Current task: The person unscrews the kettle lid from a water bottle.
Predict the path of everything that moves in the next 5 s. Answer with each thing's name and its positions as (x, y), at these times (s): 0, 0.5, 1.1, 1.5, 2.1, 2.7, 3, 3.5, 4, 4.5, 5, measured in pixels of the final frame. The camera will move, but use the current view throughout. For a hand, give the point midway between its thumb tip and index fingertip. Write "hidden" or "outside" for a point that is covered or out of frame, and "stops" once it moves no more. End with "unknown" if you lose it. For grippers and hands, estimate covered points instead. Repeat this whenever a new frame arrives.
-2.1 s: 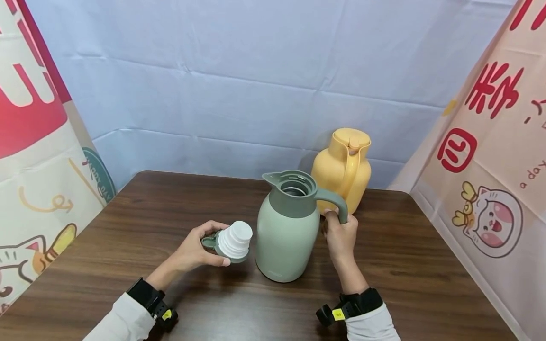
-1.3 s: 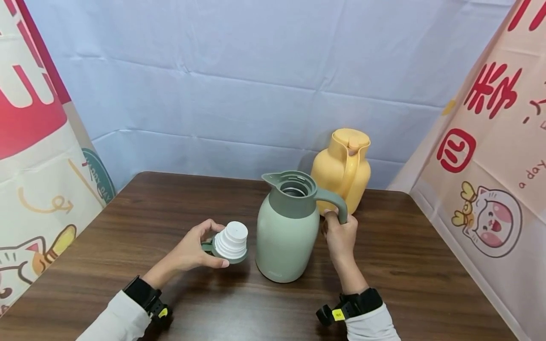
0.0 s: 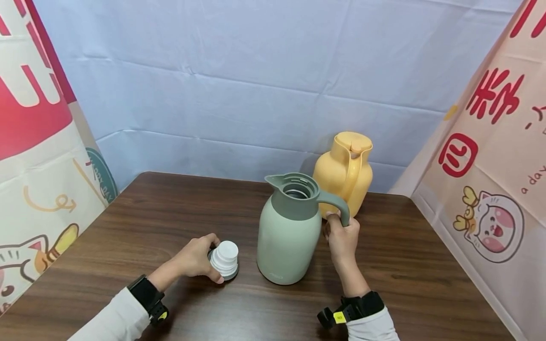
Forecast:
green and white kettle lid: (224, 261) (224, 262) (226, 260) (230, 239) (235, 213) (230, 199) (229, 197) stops
green thermos kettle: (289, 231) (289, 231) (289, 231) (285, 219) (277, 193) (270, 180) (266, 177) stops
left hand: (228, 264) (226, 267) (228, 263) (233, 240) (238, 214) (234, 206) (233, 206) (233, 204) (223, 202) (217, 198) (227, 196)
right hand: (339, 221) (339, 221) (340, 219) (334, 209) (316, 183) (304, 174) (294, 173) (286, 175) (285, 177) (285, 188) (290, 190)

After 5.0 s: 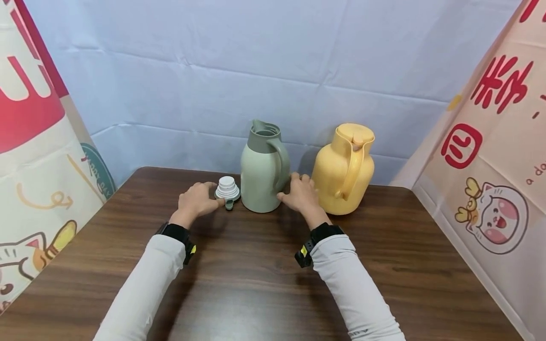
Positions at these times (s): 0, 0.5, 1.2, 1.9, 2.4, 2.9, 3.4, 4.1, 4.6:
yellow thermos kettle: (344, 172) (344, 172) (344, 172) (344, 172) (344, 172) (343, 172) (343, 172) (341, 176) (336, 183)
yellow kettle lid: (356, 133) (356, 133) (356, 133) (356, 133) (356, 133) (356, 133) (356, 133) (355, 136) (350, 142)
left hand: (227, 192) (241, 194) (270, 206) (289, 219) (298, 223) (301, 225) (299, 226) (293, 227) (284, 228)
right hand: (290, 184) (302, 182) (312, 180) (332, 175) (358, 170) (352, 171) (350, 172) (353, 180) (361, 190)

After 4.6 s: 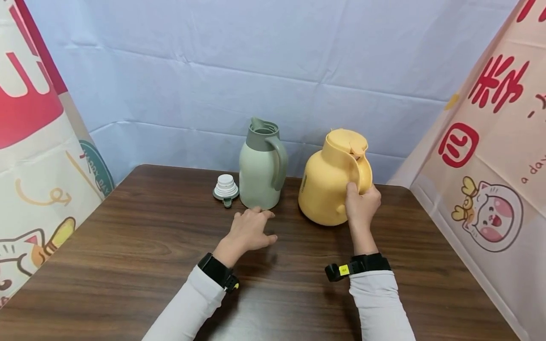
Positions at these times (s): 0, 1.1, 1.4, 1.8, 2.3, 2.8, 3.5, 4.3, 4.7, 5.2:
yellow thermos kettle: (333, 181) (317, 199) (314, 201) (310, 207) (302, 211) (288, 216) (276, 220) stops
yellow kettle lid: (347, 140) (329, 154) (327, 157) (321, 161) (311, 165) (295, 168) (281, 171) stops
left hand: (282, 225) (264, 229) (259, 231) (253, 232) (246, 235) (236, 234) (229, 233) (228, 234) (233, 214) (251, 189)
right hand: (358, 188) (359, 201) (356, 202) (355, 208) (350, 213) (337, 214) (326, 216) stops

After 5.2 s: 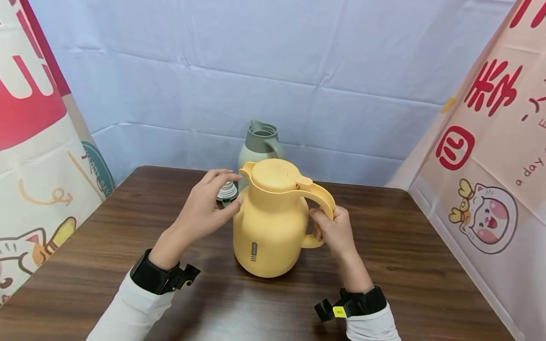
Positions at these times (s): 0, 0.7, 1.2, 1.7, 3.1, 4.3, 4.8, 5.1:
left hand: (248, 189) (268, 185) (289, 182) (302, 177) (304, 179) (304, 181) (305, 180) (302, 175)

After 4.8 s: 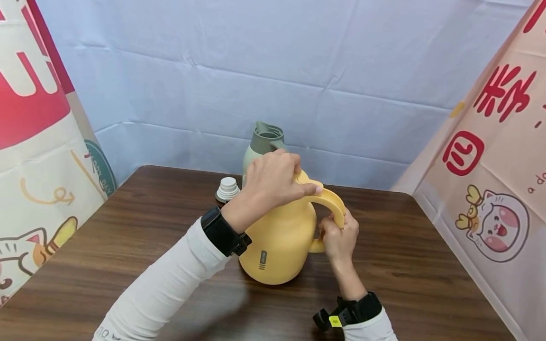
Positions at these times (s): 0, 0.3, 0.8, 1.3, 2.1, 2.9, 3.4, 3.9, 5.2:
left hand: (314, 184) (311, 179) (308, 176) (298, 164) (300, 160) (279, 161) (263, 174) (267, 190) (308, 200)

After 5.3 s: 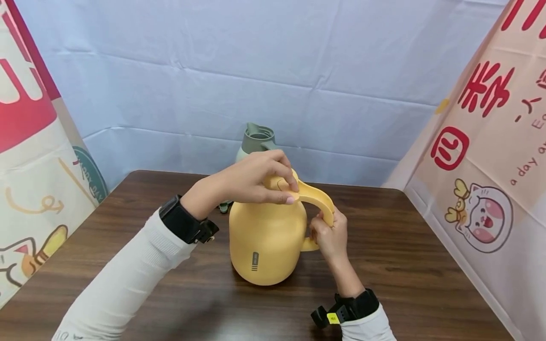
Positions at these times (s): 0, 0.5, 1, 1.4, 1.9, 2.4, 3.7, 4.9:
left hand: (300, 197) (309, 182) (293, 161) (276, 157) (264, 163) (253, 178) (300, 184) (306, 169)

